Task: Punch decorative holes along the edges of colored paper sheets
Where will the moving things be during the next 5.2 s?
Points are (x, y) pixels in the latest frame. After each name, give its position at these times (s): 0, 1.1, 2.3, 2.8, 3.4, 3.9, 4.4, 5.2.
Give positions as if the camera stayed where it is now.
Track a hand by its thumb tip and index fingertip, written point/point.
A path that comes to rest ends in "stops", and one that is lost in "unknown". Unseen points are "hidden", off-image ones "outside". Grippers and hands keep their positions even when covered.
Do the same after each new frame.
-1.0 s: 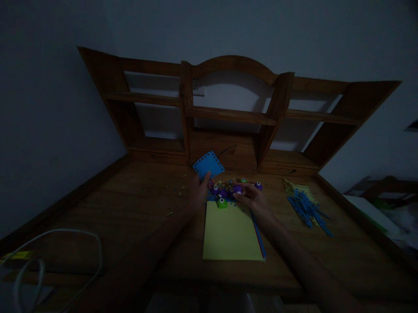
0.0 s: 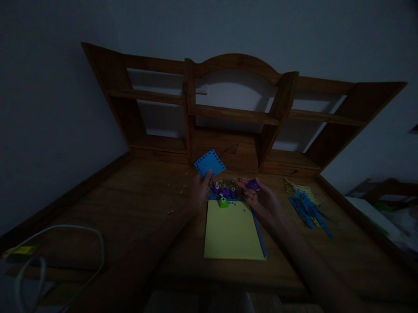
small blue paper square with punched edges: (210, 164) (200, 159) (230, 187) (231, 188) (229, 187) (229, 187) (229, 187) (186, 160)
purple craft punch: (252, 185) (241, 193) hidden hidden hidden hidden hidden hidden
left hand: (211, 171)/(213, 181) (203, 170)/(204, 169) (225, 185)/(224, 190) (228, 188)/(223, 193) (225, 186)/(224, 196) (223, 185)/(223, 196) (223, 184)/(224, 194) (191, 168)/(193, 174)
right hand: (255, 181)/(246, 180) (244, 196)/(241, 188) (241, 190)/(240, 188) (242, 190)/(242, 195) (247, 188)/(243, 185) (248, 187)/(243, 185) (248, 186)/(243, 186) (242, 190)/(238, 187)

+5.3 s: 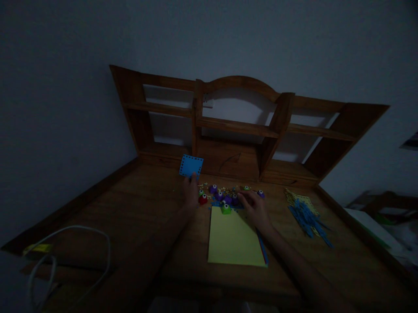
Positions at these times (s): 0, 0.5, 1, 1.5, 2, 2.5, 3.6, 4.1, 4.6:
small blue paper square with punched edges: (191, 166) (197, 168) (214, 168) (234, 178) (232, 178) (230, 178) (229, 178) (220, 176) (223, 179)
purple craft punch: (219, 196) (227, 190) (235, 185) (247, 193) (245, 194) (242, 196) (243, 196) (248, 199) (248, 196)
left hand: (195, 174)/(197, 180) (194, 172)/(201, 181) (210, 171)/(215, 184) (237, 194)/(234, 194) (235, 194)/(234, 192) (232, 191)/(230, 192) (229, 188)/(226, 193) (229, 187)/(228, 189) (230, 188)/(231, 195)
right hand: (241, 196)/(238, 194) (218, 198)/(219, 194) (233, 189)/(238, 185) (245, 196)/(245, 188) (244, 196)/(242, 191) (239, 204)/(244, 193) (243, 200)/(245, 188) (243, 200)/(244, 194) (252, 189)/(243, 198)

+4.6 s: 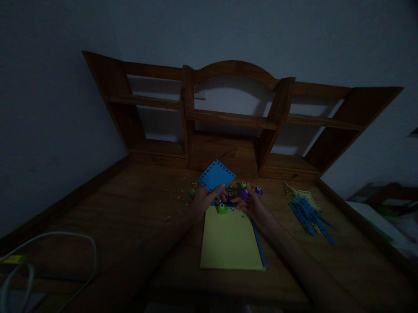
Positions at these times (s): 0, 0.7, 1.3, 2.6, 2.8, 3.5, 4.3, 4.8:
small blue paper square with punched edges: (216, 177) (222, 184) (224, 186) (226, 191) (225, 191) (224, 191) (225, 191) (219, 183)
purple craft punch: (244, 194) (239, 197) (237, 199) (236, 200) (235, 200) (234, 200) stops
left hand: (224, 186)/(226, 193) (229, 194)/(227, 203) (228, 195)/(224, 200) (229, 202)/(226, 202) (229, 202)/(226, 203) (231, 204)/(231, 201) (230, 200)/(229, 197) (223, 189)/(219, 192)
right hand: (248, 187)/(239, 196) (237, 199)/(233, 199) (235, 205)/(236, 193) (238, 200)/(238, 202) (238, 199)/(238, 202) (237, 199)/(234, 201) (236, 200)/(234, 199) (230, 207)/(229, 198)

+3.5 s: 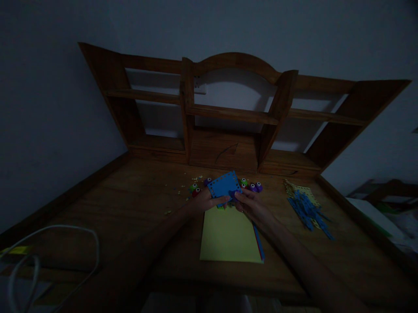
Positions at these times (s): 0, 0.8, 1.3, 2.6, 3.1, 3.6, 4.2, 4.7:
small blue paper square with punched edges: (224, 186) (225, 186) (219, 178) (223, 180) (224, 183) (225, 184) (223, 179) (224, 179)
left hand: (230, 199)/(230, 196) (229, 195)/(229, 192) (222, 184)/(219, 188) (225, 188)/(218, 193) (226, 189)/(222, 186) (227, 192)/(222, 190) (224, 186)/(222, 190) (223, 185)/(223, 186)
right hand: (237, 194)/(234, 196) (235, 195)/(233, 194) (230, 202)/(229, 194) (234, 196)/(235, 190) (234, 196)/(234, 192) (237, 195)/(235, 192) (235, 196)/(234, 200) (232, 202)/(231, 195)

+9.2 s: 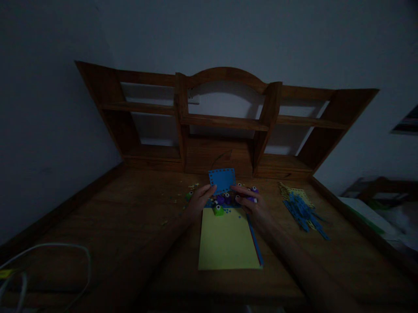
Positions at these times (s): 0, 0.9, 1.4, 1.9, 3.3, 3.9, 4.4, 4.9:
small blue paper square with punched edges: (222, 180) (280, 155) (286, 160) (294, 167) hidden (341, 166) (262, 164) (232, 171)
purple craft punch: (251, 199) hidden hidden (338, 180) hidden hidden (299, 190) (258, 194)
bunch of blue paper strips: (302, 213) (302, 213) (302, 213) (302, 213) (312, 219) (310, 216) stops
left hand: (215, 186)/(219, 185) (216, 190)/(223, 188) (218, 190)/(224, 190) (219, 189)/(225, 189) (328, 216)/(324, 196) unknown
right hand: (239, 199)/(236, 187) (295, 173)/(291, 164) unknown

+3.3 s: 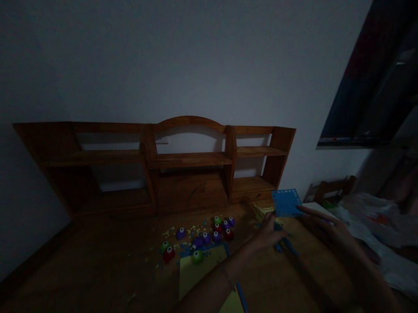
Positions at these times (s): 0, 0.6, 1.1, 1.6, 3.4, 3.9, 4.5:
small blue paper square with punched edges: hidden (285, 193) (230, 201) (204, 212) (208, 236) (210, 238) (211, 238)
purple craft punch: hidden hidden (261, 221) (230, 231) (233, 232) (235, 229) (235, 229)

